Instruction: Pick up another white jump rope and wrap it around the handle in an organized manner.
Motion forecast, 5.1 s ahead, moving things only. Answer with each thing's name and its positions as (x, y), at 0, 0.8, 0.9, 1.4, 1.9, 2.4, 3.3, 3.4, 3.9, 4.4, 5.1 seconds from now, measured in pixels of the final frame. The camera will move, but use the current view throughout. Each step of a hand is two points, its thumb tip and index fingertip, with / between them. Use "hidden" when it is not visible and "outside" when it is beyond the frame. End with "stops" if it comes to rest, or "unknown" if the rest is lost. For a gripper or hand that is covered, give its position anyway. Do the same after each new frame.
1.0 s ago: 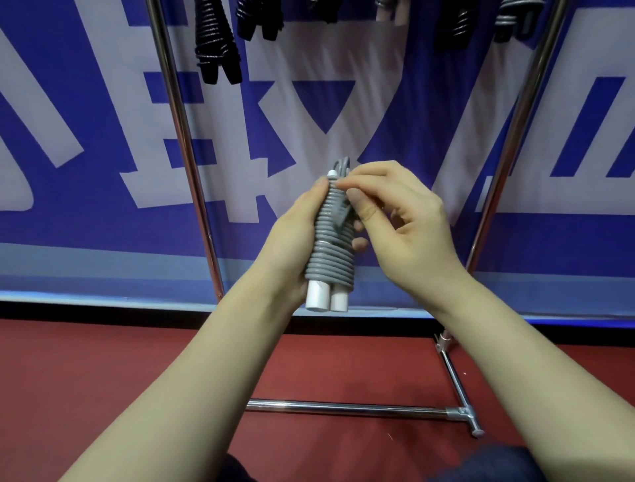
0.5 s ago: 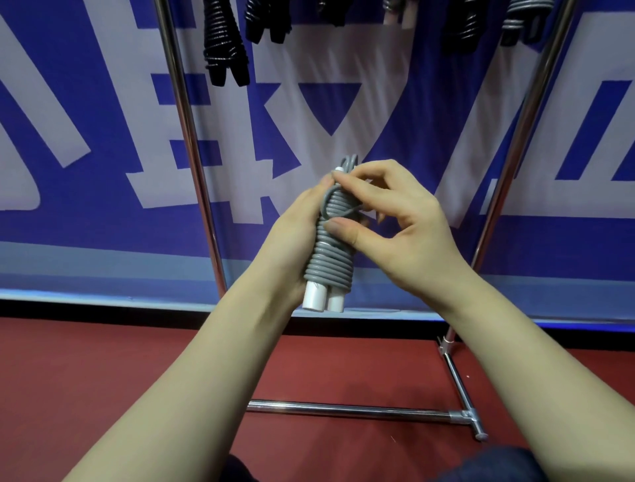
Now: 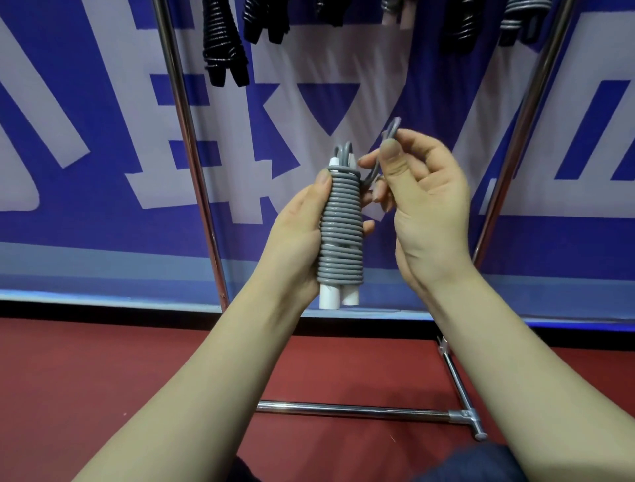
coiled gray jump rope with white handles: (341, 233) (330, 230) (332, 237) (337, 250) (321, 272) (315, 281) (375, 284) (385, 278) (417, 129) outside outside
left hand: (327, 173)/(360, 169) (329, 177)/(334, 146) (335, 186)/(345, 156) (346, 205)/(357, 191) (361, 232)/(359, 234) (338, 230)/(354, 230) (394, 233)/(397, 234) (401, 222)/(403, 225) (434, 4)/(439, 3) outside outside
right hand: (383, 145)/(385, 134) (364, 176)/(361, 157) (364, 181)/(359, 157) (373, 179)/(378, 165) (362, 226)/(353, 224) (355, 217)/(356, 228) (388, 193)/(389, 204) (400, 181)/(402, 191) (441, 7)/outside outside outside

